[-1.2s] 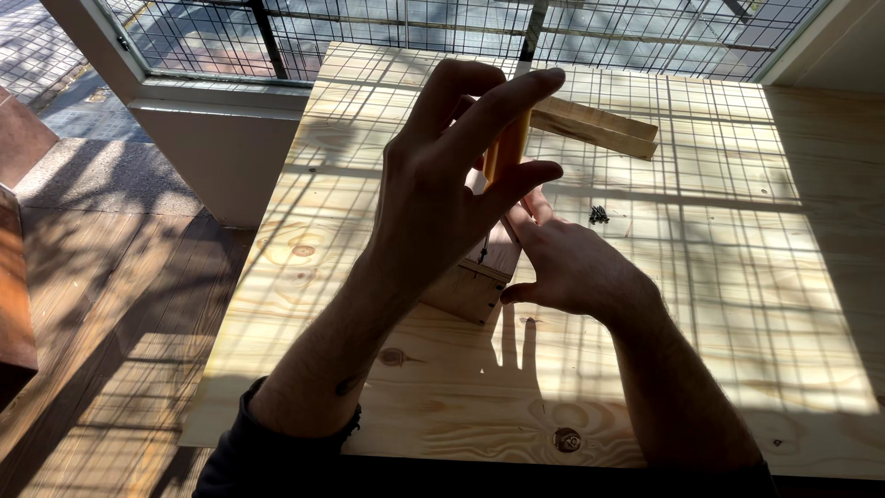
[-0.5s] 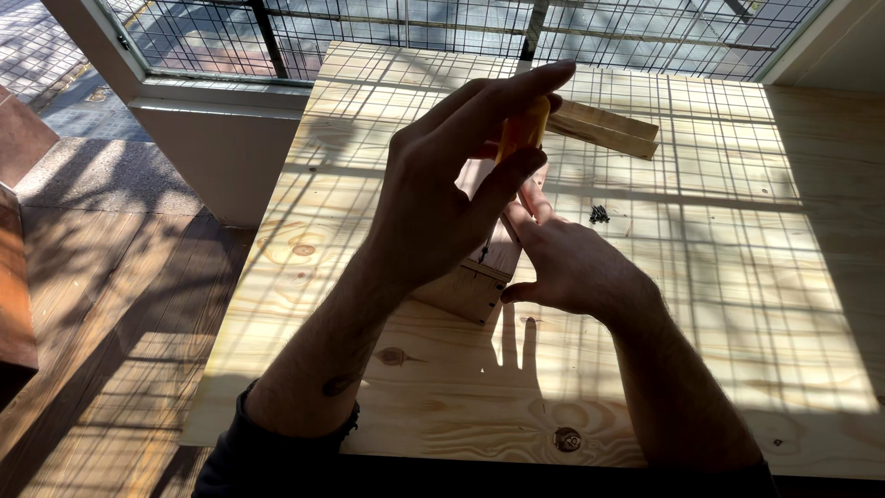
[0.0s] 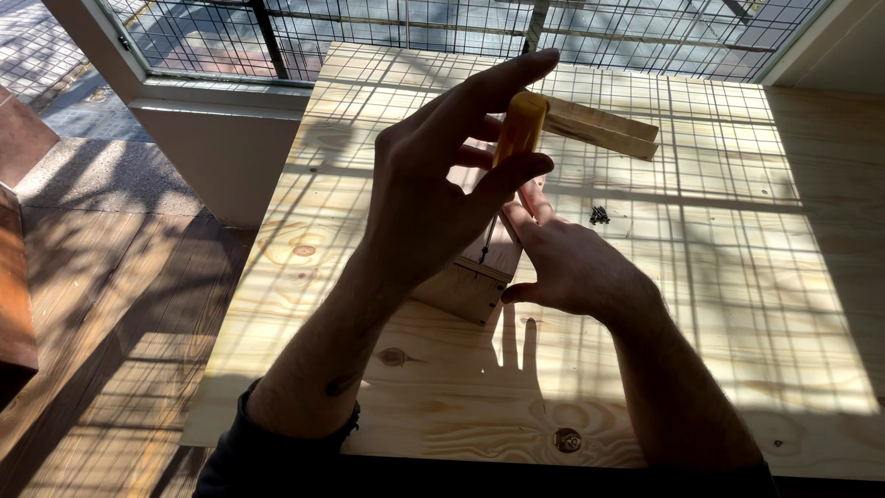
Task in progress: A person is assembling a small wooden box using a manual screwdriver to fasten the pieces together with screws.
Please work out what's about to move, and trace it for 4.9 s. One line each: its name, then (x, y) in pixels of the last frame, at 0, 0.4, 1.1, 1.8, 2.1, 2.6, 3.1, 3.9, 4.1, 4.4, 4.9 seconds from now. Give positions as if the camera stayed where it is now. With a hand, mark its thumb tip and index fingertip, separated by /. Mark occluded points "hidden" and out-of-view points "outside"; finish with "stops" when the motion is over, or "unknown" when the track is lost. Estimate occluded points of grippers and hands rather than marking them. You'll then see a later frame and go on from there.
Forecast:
yellow-handled screwdriver: (512, 158) (515, 157) (497, 149) (498, 159) (502, 159) (471, 129) (461, 119) (476, 127) (483, 120) (554, 184) (586, 146)
small black screw: (483, 256) (490, 253) (489, 250) (476, 254) (479, 244) (482, 233) (605, 190) (595, 207) hidden hidden hidden
left hand: (550, 153)/(540, 67) (527, 139)/(542, 60) (512, 147)/(533, 70) (541, 173)/(538, 68) (517, 160)/(540, 64) (496, 121)/(480, 25) (486, 109)/(457, 17) (500, 124)/(488, 32) (508, 125)/(492, 28) (576, 217)/(607, 214) (445, 136)/(470, 98)
right hand: (502, 306)/(500, 199) (504, 306)/(498, 191) (503, 306)/(494, 185) (496, 264)/(489, 221) (484, 252)/(493, 251) (482, 247)/(483, 247) (608, 191)/(606, 189) (598, 208)/(600, 208) (587, 177)/(595, 176) (624, 192)/(546, 120) (576, 162)/(574, 113)

